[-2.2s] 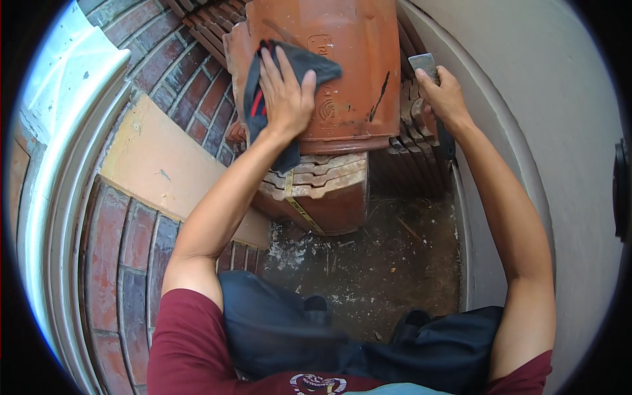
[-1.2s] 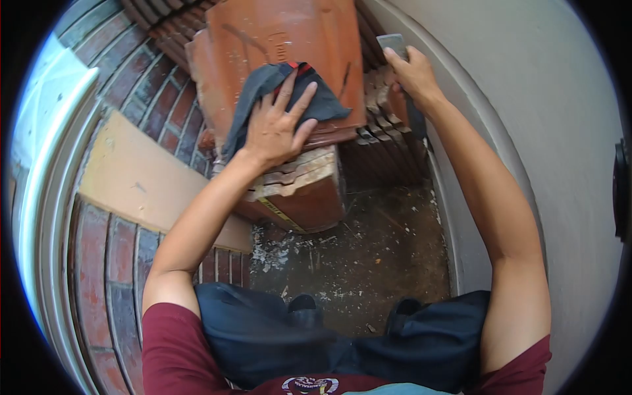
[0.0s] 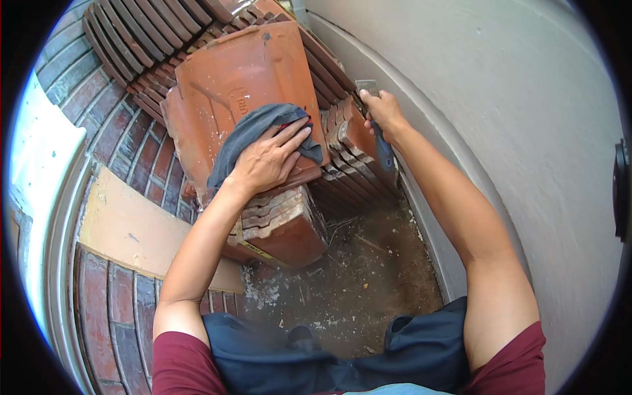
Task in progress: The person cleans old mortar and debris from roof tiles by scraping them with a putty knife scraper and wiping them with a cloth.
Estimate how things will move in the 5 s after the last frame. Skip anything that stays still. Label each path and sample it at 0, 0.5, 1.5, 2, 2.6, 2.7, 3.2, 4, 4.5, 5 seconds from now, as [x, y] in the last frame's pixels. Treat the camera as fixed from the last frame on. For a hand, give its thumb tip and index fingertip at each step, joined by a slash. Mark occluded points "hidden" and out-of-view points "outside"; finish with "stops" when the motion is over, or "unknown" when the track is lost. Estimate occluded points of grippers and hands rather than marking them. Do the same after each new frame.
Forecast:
dark grey cloth with red stripe: [262, 133] [223, 134] [200, 123] [206, 125] [198, 132] [202, 130] [200, 125] [204, 117] [260, 141] [258, 152]
putty knife scraper with blue-black handle: [377, 123] [374, 126] [368, 125] [361, 128] [367, 127] [370, 128] [371, 128] [368, 129] [370, 127] [376, 128]
left hand: [294, 150]/[305, 124] [245, 122]/[215, 97] [203, 78]/[182, 62] [210, 85]/[186, 68] [206, 100]/[188, 83] [207, 99]/[194, 77] [193, 92]/[190, 68] [215, 86]/[208, 59] [284, 157]/[296, 128] [283, 161]/[293, 132]
right hand: [360, 92]/[366, 102] [355, 93]/[362, 105] [347, 95]/[357, 107] [340, 99]/[351, 110] [346, 97]/[356, 108] [349, 98]/[359, 110] [351, 99]/[360, 109] [347, 101]/[356, 112] [347, 97]/[356, 107] [352, 98]/[362, 109]

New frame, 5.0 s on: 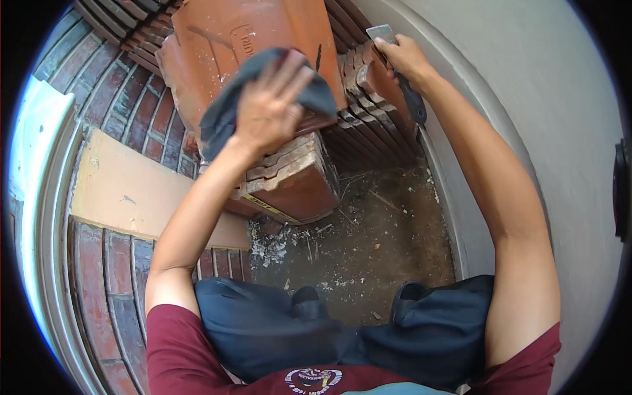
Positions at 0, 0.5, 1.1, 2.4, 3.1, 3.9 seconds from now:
dark grey cloth with red stripe: [265, 94] [238, 65] [210, 100] [195, 85] [204, 93] [268, 127]
putty knife scraper with blue-black handle: [400, 75] [394, 71] [331, 101] [332, 90] [332, 81] [364, 73]
left hand: [293, 104]/[305, 71] [262, 59]/[267, 28] [235, 82]/[194, 57] [208, 47]/[188, 24] [230, 93]/[201, 70] [291, 134]/[277, 96]
right hand: [374, 40]/[384, 53] [366, 39]/[377, 51] [298, 96]/[314, 85] [297, 61]/[310, 65] [296, 46]/[309, 52] [331, 35]/[341, 43]

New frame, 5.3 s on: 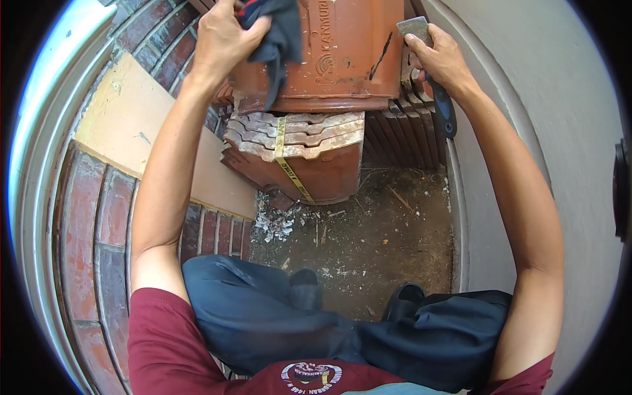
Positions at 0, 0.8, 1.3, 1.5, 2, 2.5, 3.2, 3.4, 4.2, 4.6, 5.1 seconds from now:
dark grey cloth with red stripe: [276, 35] [325, 104] [365, 103] [361, 109] [268, 71] [272, 86] [268, 110] [264, 104] stops
putty knife scraper with blue-black handle: [433, 76] [431, 84] [433, 85] [435, 86] [404, 84] [385, 87] [365, 90] [373, 86] [397, 36] [377, 19] [371, 60]
left hand: [266, 25]/[256, 6] [321, 95]/[319, 80] [360, 116]/[376, 95] [353, 120]/[365, 105] [265, 44]/[268, 33] [268, 50]/[269, 51] [277, 72]/[265, 69] [284, 52]/[270, 41] [327, 30]/outside [323, 29]/[316, 2] [376, 48]/[355, 29]
right hand: [409, 36]/[415, 45] [402, 49]/[411, 56] [404, 52]/[414, 59] [405, 54]/[415, 60] [374, 58]/[385, 57] [354, 67]/[355, 65] [335, 84]/[342, 49] [337, 69]/[358, 50] outside outside [381, 29]/[400, 16]

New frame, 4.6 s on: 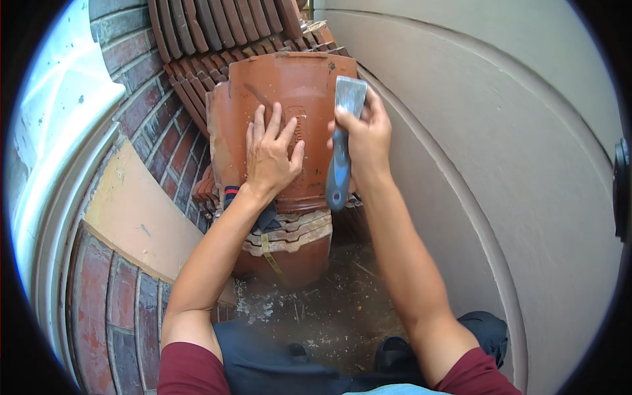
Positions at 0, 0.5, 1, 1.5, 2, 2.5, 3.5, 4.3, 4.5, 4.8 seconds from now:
putty knife scraper with blue-black handle: [343, 140] [336, 170] [317, 166] [323, 179] [326, 163] [313, 174] [263, 143] [265, 134] stops
left hand: [298, 143]/[292, 119] [341, 162]/[323, 143] [321, 175]/[308, 153] [336, 173]/[325, 152] [342, 159]/[333, 142] [328, 167]/[311, 147] [265, 142]/[267, 131] [273, 133]/[273, 124] [267, 129]/[266, 121] [269, 128]/[268, 121]
right hand: [337, 106]/[354, 84] [343, 143]/[356, 125] [320, 147]/[333, 133] [325, 141]/[325, 134] [328, 131]/[327, 125] [313, 135]/[314, 128] [283, 148]/[296, 127] [285, 144]/[297, 125] stops

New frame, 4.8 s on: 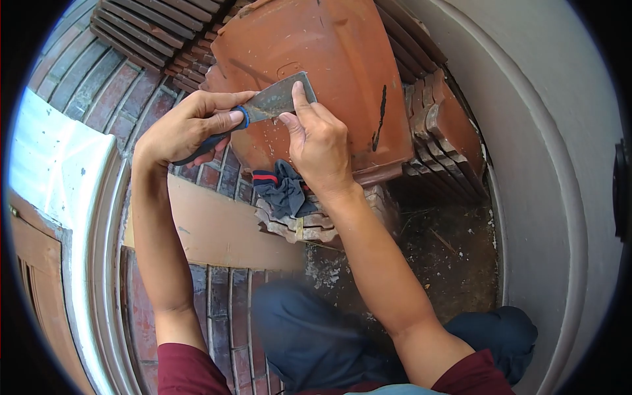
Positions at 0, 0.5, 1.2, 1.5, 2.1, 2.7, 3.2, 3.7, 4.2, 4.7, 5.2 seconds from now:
putty knife scraper with blue-black handle: [243, 117] [241, 117] [247, 124] [246, 124] [247, 118] [255, 134] [255, 125] [247, 116] [268, 151] [268, 137] [300, 201]
left hand: [241, 115]/[255, 99] [241, 115]/[254, 97] [244, 124]/[262, 101] [244, 122]/[261, 98] [245, 124]/[258, 100] [238, 140]/[251, 130] [236, 129]/[258, 110] [234, 119]/[254, 101] [259, 158]/[260, 131] [257, 137]/[260, 116] [287, 207]/[294, 182]
right hand: [282, 118]/[294, 87] [282, 119]/[293, 87] [294, 123]/[302, 91] [290, 124]/[301, 90] [284, 124]/[307, 90] [257, 123]/[244, 122] [249, 111]/[237, 121] [246, 103]/[232, 118] [256, 142]/[264, 147] [256, 124]/[264, 136] [299, 188]/[289, 193]

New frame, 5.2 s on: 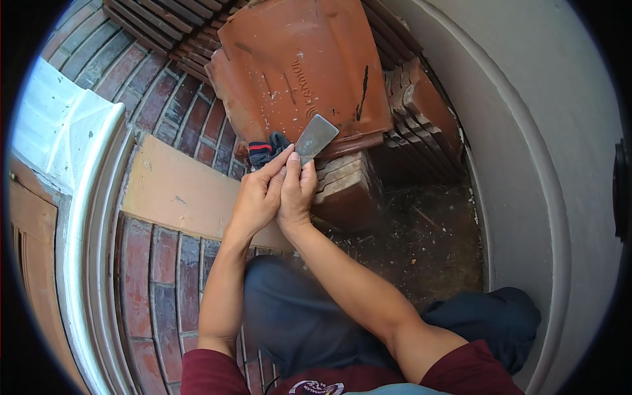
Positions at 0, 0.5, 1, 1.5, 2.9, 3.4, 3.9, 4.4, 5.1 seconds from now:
dark grey cloth with red stripe: [268, 151] hidden hidden hidden [276, 158] [278, 157] [275, 158] [278, 169] [265, 165]
putty knife scraper with blue-black handle: [293, 164] [274, 144] [270, 130] [270, 127] [332, 129] [331, 144] [257, 111] [317, 107] [336, 148]
left hand: [282, 166]/[288, 145] [270, 147]/[277, 130] [265, 132]/[277, 115] [260, 134]/[277, 116] [284, 161]/[279, 152] [286, 161]/[273, 145] [269, 150]/[260, 138] [278, 153]/[272, 145] [313, 139]/[331, 147]
right hand: [292, 152]/[283, 159] [284, 131]/[267, 138] [283, 121]/[263, 121] [283, 120]/[266, 120] [318, 125]/[322, 129] [314, 146]/[321, 148] [223, 117]/[236, 85] [301, 113]/[311, 98] [328, 151]/[331, 135]

